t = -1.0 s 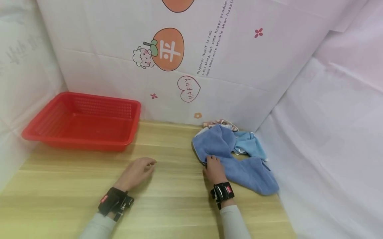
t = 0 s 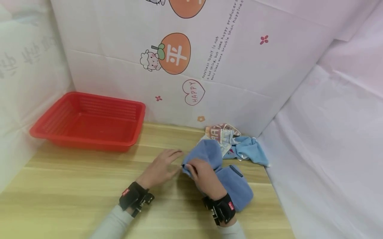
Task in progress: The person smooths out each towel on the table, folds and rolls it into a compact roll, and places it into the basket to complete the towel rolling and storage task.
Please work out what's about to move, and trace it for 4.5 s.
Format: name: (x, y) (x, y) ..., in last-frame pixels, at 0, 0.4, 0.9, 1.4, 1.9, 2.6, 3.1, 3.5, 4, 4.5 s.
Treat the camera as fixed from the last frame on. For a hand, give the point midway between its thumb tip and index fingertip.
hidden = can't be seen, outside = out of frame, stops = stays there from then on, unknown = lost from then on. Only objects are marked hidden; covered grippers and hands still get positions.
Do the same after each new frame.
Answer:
periwinkle blue towel: (220, 176) (210, 175) (184, 172) (179, 178) (184, 165) (206, 140) (197, 175) (194, 180) (193, 181) (193, 184)
left hand: (186, 161) (181, 165) (167, 142) (156, 140) (158, 127) (151, 108) (134, 179) (155, 160) (167, 137) (161, 146)
right hand: (190, 168) (187, 174) (218, 169) (241, 178) (253, 165) (283, 138) (257, 205) (246, 191) (239, 164) (243, 173)

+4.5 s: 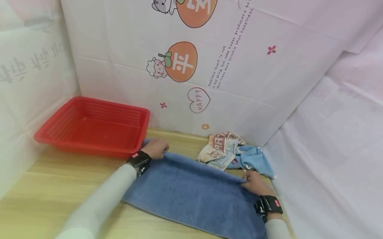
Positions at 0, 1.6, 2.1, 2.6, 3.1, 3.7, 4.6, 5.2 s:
periwinkle blue towel: (196, 195) (198, 198) (202, 198) (203, 183) (201, 182) (205, 183) (202, 182) (201, 182)
left hand: (164, 153) (167, 154) (161, 148) (159, 130) (163, 134) (164, 155) stops
right hand: (248, 184) (274, 201) (282, 182) (290, 157) (273, 173) (270, 200) (216, 149) (212, 156)

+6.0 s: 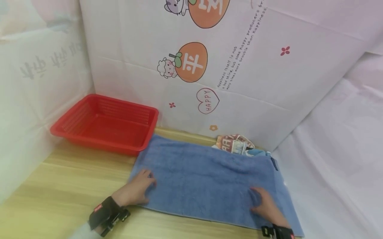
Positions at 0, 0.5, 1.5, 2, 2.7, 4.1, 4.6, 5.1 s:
periwinkle blue towel: (208, 183) (209, 182) (209, 179) (212, 181) (211, 171) (210, 166) stops
left hand: (155, 194) (148, 205) (148, 182) (150, 162) (159, 138) (168, 152) (164, 154) (163, 156)
right hand: (254, 200) (271, 228) (298, 230) (297, 229) (298, 180) (264, 171) (279, 173) (285, 181)

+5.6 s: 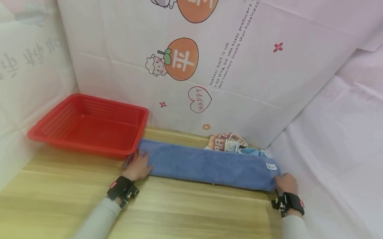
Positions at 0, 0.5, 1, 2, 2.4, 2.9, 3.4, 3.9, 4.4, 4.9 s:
periwinkle blue towel: (203, 167) (209, 168) (200, 168) (186, 164) (182, 161) (177, 159) (178, 163) (176, 162) (179, 163) (179, 168)
left hand: (154, 159) (164, 163) (188, 161) (186, 166) (178, 142) (159, 130) (149, 146) (161, 162) (168, 158) (177, 150)
right hand: (284, 179) (294, 164) (252, 156) (181, 178) (201, 171) (209, 168) (209, 172) (212, 168) (214, 176) (192, 200)

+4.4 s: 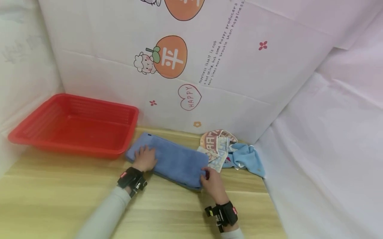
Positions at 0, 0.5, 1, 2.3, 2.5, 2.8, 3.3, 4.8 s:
periwinkle blue towel: (171, 161) (170, 166) (166, 167) (166, 158) (166, 158) (166, 157) (166, 157) (165, 162)
left hand: (159, 156) (169, 148) (176, 149) (158, 184) (159, 179) (161, 177) (159, 180) (165, 179)
right hand: (205, 172) (184, 197) (166, 205) (165, 186) (165, 182) (168, 184) (169, 183) (167, 180)

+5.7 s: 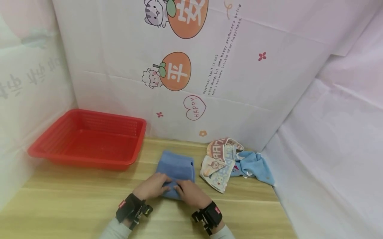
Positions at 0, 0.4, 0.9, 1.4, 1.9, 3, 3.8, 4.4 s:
periwinkle blue towel: (175, 173) (171, 175) (173, 175) (173, 179) (173, 175) (172, 180) (174, 184) (177, 186)
left hand: (175, 187) (175, 185) (172, 191) (176, 188) (175, 185) (175, 186) (177, 175) (179, 185)

